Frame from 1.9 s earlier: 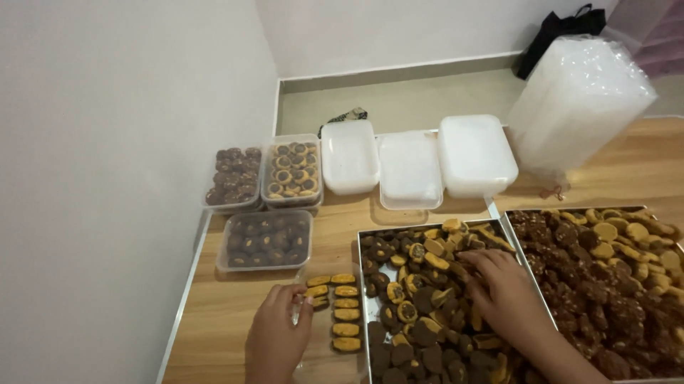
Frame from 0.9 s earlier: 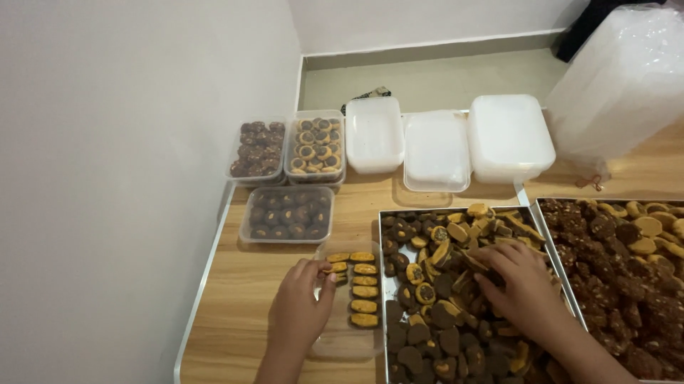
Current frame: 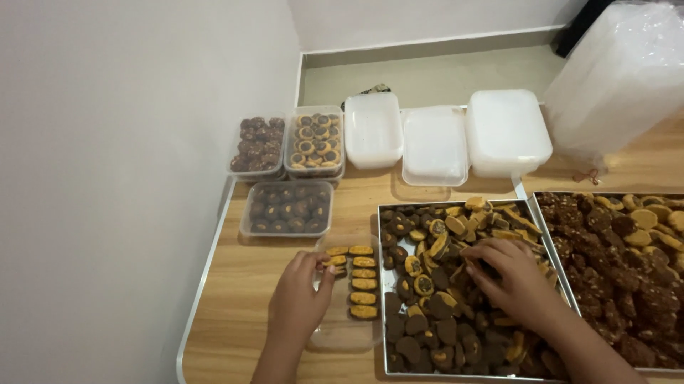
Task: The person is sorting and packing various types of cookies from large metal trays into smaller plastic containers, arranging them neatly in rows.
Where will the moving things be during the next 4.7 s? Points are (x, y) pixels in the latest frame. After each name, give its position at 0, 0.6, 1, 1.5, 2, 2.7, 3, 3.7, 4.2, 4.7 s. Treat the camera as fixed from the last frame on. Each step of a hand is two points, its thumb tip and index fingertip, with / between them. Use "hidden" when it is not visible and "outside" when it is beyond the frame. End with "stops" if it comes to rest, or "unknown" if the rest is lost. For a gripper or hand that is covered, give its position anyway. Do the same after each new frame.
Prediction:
left hand: (329, 267)/(329, 260) (324, 266)/(325, 256) (322, 263)/(325, 257) (274, 223)/(273, 238) (165, 220)/(179, 221) (208, 219)/(213, 211) (225, 220)/(212, 214) (232, 215)/(217, 214) stops

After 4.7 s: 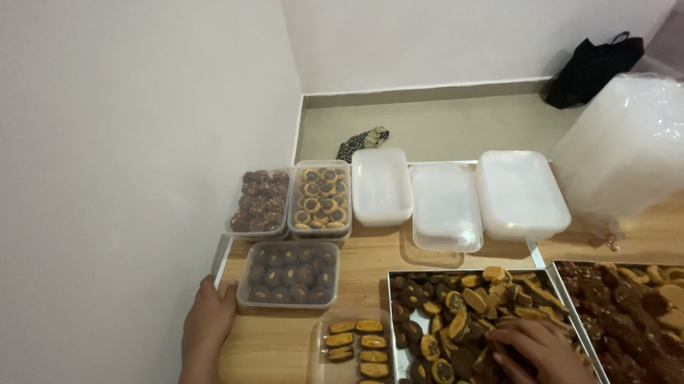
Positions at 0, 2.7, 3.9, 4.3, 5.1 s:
left hand: (232, 281)/(215, 277) (228, 279)/(206, 278) (231, 276)/(209, 275) (231, 277)/(214, 278) (221, 312)/(224, 306)
right hand: (496, 356)/(486, 333) (482, 359)/(481, 306) (504, 338)/(495, 312) (513, 336)/(498, 308) (511, 344)/(502, 337)

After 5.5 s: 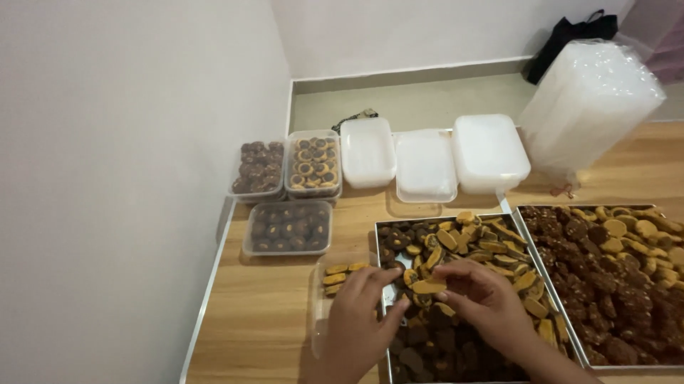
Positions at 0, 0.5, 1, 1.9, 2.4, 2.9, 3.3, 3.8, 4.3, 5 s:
oblong yellow chocolate cookie: (429, 286) (430, 305) (392, 304) (339, 302) stops
left hand: (406, 298)/(400, 270) (425, 317)/(422, 297) (356, 311)/(357, 297) (334, 316)/(334, 302) (333, 310)/(331, 286) (339, 311)/(335, 290) (341, 308)/(331, 286) (328, 305)/(332, 286) (330, 304)/(332, 282) (327, 311)/(335, 295)
right hand: (439, 294)/(435, 273) (437, 293)/(437, 296) (432, 311)/(425, 303) stops

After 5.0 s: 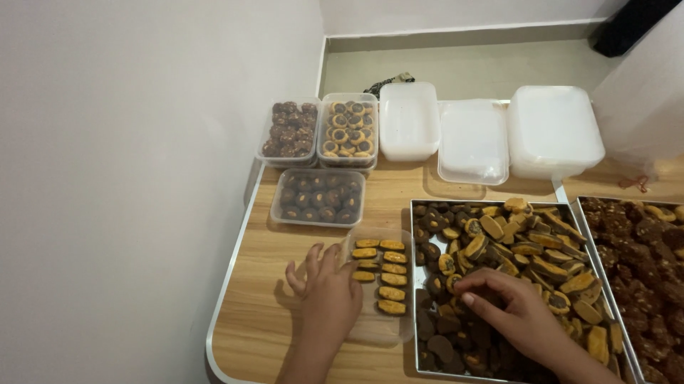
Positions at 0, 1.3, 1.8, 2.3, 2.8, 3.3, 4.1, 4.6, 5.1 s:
clear plastic container: (376, 285) (376, 285) (376, 285) (376, 284) (363, 286) stops
oblong yellow chocolate cookie: (363, 276) (363, 276) (363, 276) (363, 276) (352, 275) (352, 278) (339, 274) (318, 273) (315, 270)
oblong yellow chocolate cookie: (391, 307) (391, 307) (391, 307) (390, 306) (371, 312) (338, 310) stops
oblong yellow chocolate cookie: (391, 293) (391, 293) (391, 293) (390, 292) (375, 298) (352, 308) stops
oblong yellow chocolate cookie: (393, 279) (393, 279) (393, 279) (392, 278) (382, 286) (366, 305) stops
oblong yellow chocolate cookie: (393, 269) (393, 269) (393, 269) (392, 267) (385, 275) (374, 304) hidden hidden (372, 307)
left hand: (350, 285)/(359, 270) (362, 282)/(357, 265) (369, 283)/(356, 269) (361, 286)/(351, 260) (318, 297)/(327, 288) (315, 263)/(335, 251) (316, 256)/(319, 254) stops
right hand: (465, 296)/(455, 290) (465, 296)/(455, 291) (464, 297)/(455, 291) (464, 295)/(454, 290) (459, 299)/(450, 293) (430, 295)/(423, 285) (344, 291)/(356, 271) (336, 277)/(343, 271) (340, 280)/(342, 272)

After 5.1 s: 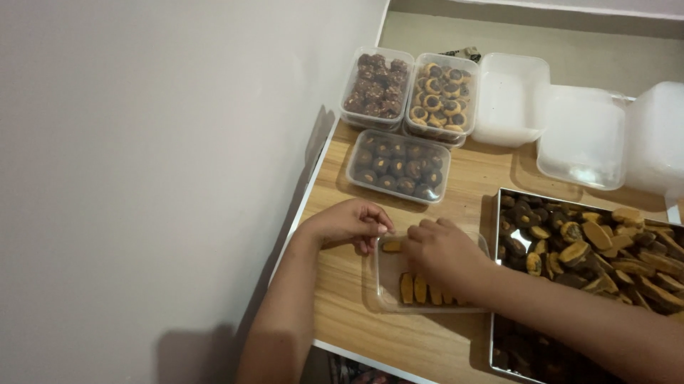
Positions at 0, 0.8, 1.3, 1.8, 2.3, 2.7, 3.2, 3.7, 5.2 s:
oblong yellow chocolate cookie: (406, 288) (392, 259) stops
oblong yellow chocolate cookie: (420, 289) (420, 289) (420, 289) (407, 286) (389, 270) stops
oblong yellow chocolate cookie: (435, 293) (435, 293) (435, 293) (435, 293) (435, 293) (435, 293) (431, 287) (418, 294) (386, 284)
right hand: (410, 259)/(413, 252) (398, 262)/(401, 253) (412, 269)/(411, 262) (410, 287)/(413, 275) (395, 273)/(399, 263) (423, 262)/(428, 254) (432, 298)/(435, 275) (423, 301)/(422, 284) (451, 278)/(444, 270)

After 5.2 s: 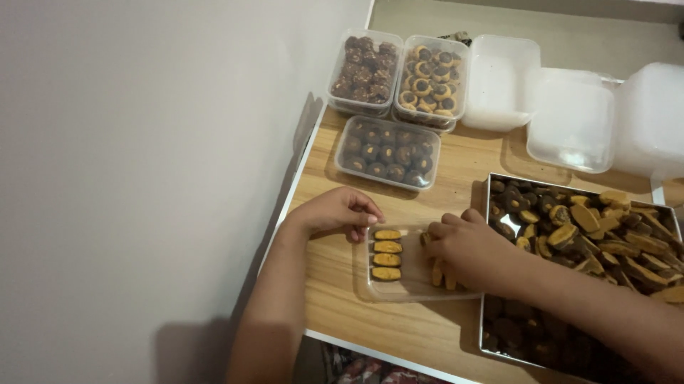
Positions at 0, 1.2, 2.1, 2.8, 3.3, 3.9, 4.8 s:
clear plastic container: (425, 260) (424, 261) (416, 274) (415, 272) (422, 262) stops
oblong yellow chocolate cookie: (437, 273) (408, 286) (377, 290) (371, 285) (382, 281) stops
right hand: (444, 265)/(438, 257) (424, 289)/(419, 282) (396, 292)/(405, 285) (392, 292)/(396, 279) (408, 274)/(410, 260) (395, 271)/(396, 244) (399, 269)/(399, 250)

